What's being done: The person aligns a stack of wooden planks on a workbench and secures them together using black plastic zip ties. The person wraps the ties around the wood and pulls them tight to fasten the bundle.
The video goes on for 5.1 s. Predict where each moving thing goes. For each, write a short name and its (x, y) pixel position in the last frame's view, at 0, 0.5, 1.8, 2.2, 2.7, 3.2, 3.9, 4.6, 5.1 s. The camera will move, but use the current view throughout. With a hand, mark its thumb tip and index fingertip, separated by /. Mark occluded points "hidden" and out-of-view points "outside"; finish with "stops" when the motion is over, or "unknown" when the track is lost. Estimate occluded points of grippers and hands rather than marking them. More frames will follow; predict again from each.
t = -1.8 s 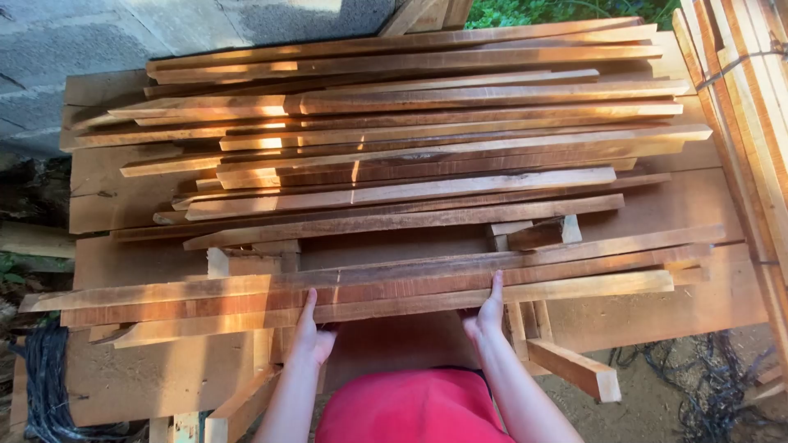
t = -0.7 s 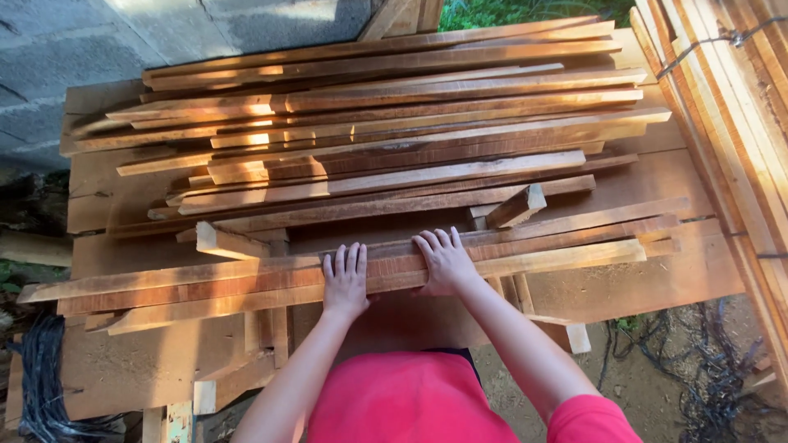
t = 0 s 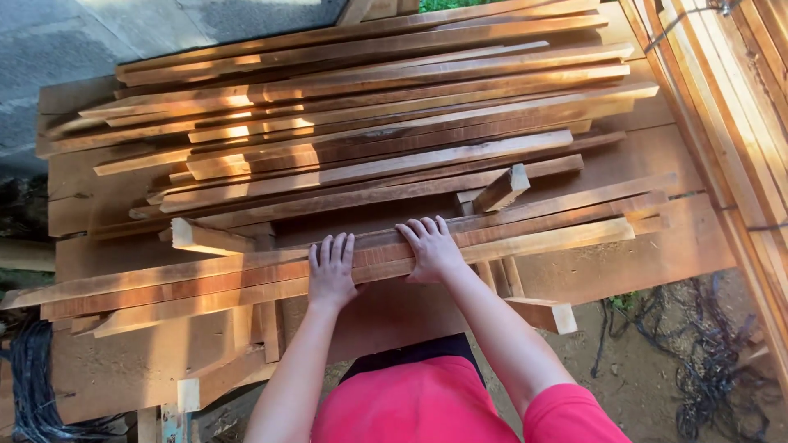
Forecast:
stack of long wooden planks: (367, 263) (369, 264) (450, 234) (447, 233) (455, 231) (463, 230) (451, 235) (466, 228) (453, 234)
left hand: (343, 283)/(350, 235) (360, 294)/(350, 239) (586, 251)/(580, 194) (584, 251)/(576, 195) (580, 254)/(570, 196) stops
right hand: (406, 283)/(402, 226) (411, 287)/(406, 226) (641, 187)/(646, 180) (653, 174)/(647, 178) (624, 185)/(626, 187) (615, 192)/(622, 190) (626, 198)/(623, 199) (637, 184)/(636, 201) (642, 175)/(631, 180)

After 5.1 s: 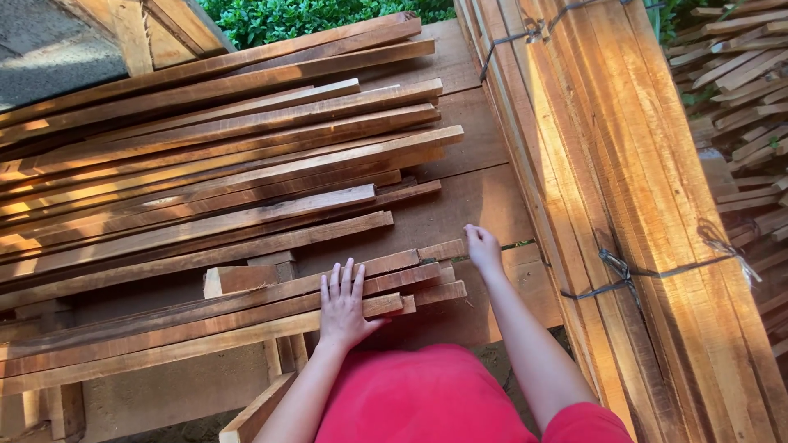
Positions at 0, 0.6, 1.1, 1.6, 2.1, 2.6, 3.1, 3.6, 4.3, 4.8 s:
right hand: (468, 228)/(463, 231) (444, 236)/(445, 246) (444, 231)/(439, 243) (441, 235)/(435, 245) (441, 246)/(442, 245) (448, 291)/(454, 276) (429, 296)/(435, 279) (429, 277)/(417, 280) (395, 282)/(368, 296) (396, 279)/(398, 284)

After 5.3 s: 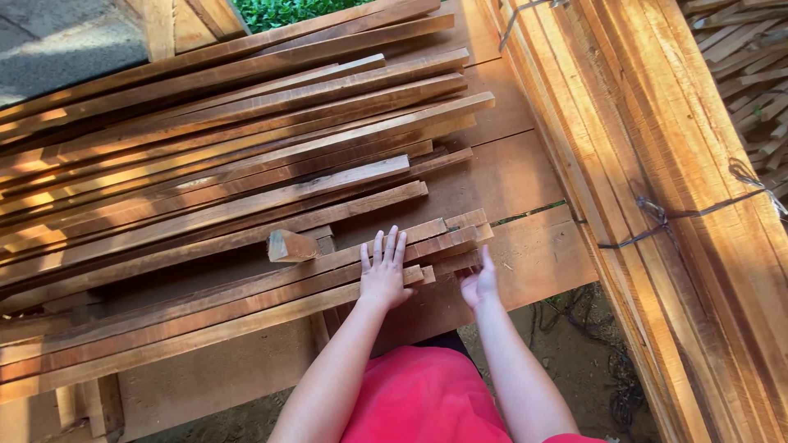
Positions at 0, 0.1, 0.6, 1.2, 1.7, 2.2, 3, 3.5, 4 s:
stack of long wooden planks: (240, 305) (240, 306) (240, 308) (230, 312) (243, 307) (251, 311) (259, 310) (261, 310) (265, 302)
left hand: (413, 293)/(400, 235) (414, 293)/(401, 235) (404, 284)/(385, 229) (372, 313)/(363, 252) (385, 305)/(369, 239) (401, 298)/(383, 232) (425, 296)/(411, 240) stops
right hand: (490, 247)/(474, 252) (491, 240)/(475, 247) (472, 263)/(449, 274) (442, 259)/(430, 261) (469, 255)/(473, 255) (465, 257)/(462, 255) (488, 246)/(485, 246) (471, 221)/(470, 239) (476, 216)/(468, 231)

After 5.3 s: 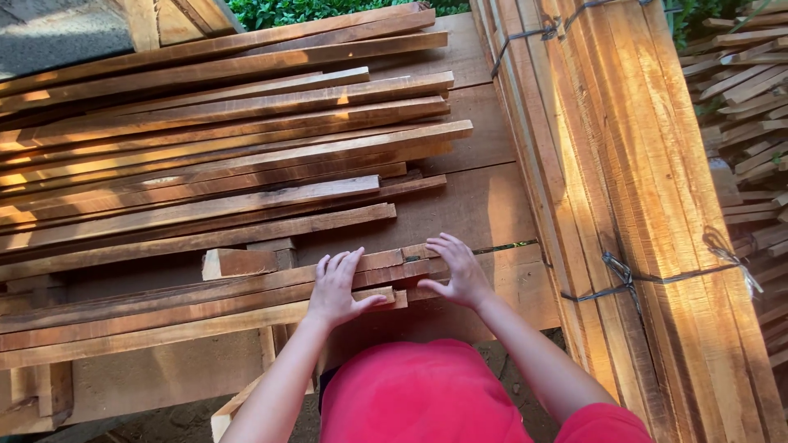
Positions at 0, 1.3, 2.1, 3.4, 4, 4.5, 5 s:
stack of long wooden planks: (207, 309) (215, 294) (216, 303) stops
left hand: (382, 300)/(363, 247) (396, 274)/(383, 246) (413, 268)/(401, 239) (387, 311)/(371, 253) (382, 312)/(371, 254) (382, 308)/(373, 252) (378, 307)/(372, 252)
right hand: (417, 287)/(425, 247) (435, 274)/(430, 244) (463, 264)/(457, 224) (455, 246)/(457, 249) (455, 254)/(455, 256) (452, 273)/(454, 266) (443, 275)/(445, 275)

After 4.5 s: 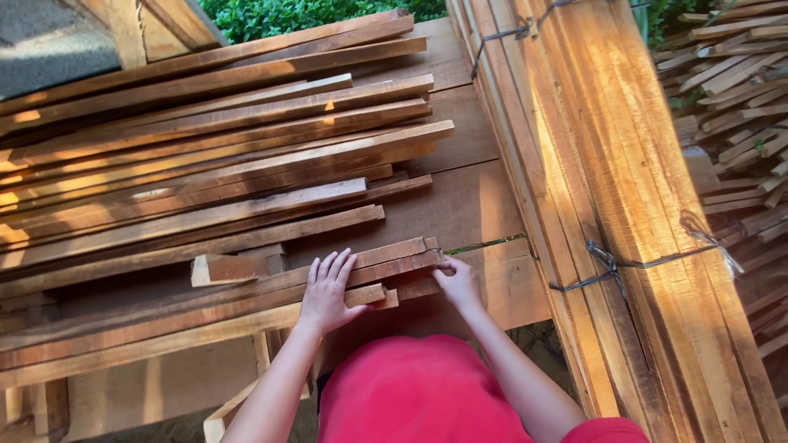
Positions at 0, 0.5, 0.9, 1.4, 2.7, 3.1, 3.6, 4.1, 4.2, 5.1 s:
right hand: (435, 273)/(437, 266) (427, 275)/(430, 276) (427, 274)/(427, 273) (455, 256)/(451, 262) (426, 273)/(431, 256) (424, 278)/(426, 257) (431, 269)/(428, 255) (444, 260)/(437, 246) (470, 233)/(450, 237) (447, 231)/(433, 232)

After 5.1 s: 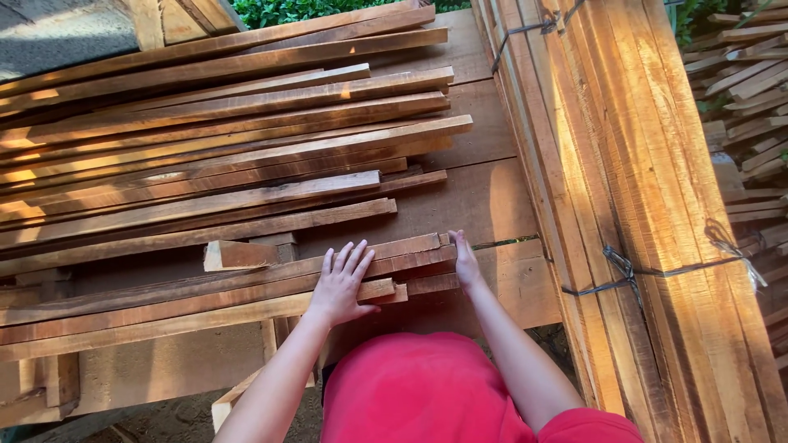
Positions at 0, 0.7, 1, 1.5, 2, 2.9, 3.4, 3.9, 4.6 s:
left hand: (374, 311)/(372, 251) (376, 310)/(372, 255) (376, 311)/(372, 257) (378, 305)/(376, 268) (380, 300)/(381, 275) (399, 295)/(399, 273) (389, 258)/(383, 240) (400, 257)/(390, 241) (365, 255)/(360, 244)
right hand: (462, 230)/(447, 230) (401, 301)/(406, 278) (405, 301)/(409, 281) (441, 293)/(443, 273) (454, 291)/(454, 273) (464, 229)/(448, 222) (453, 232)/(445, 222) (453, 227)/(443, 227) (448, 219)/(438, 219)

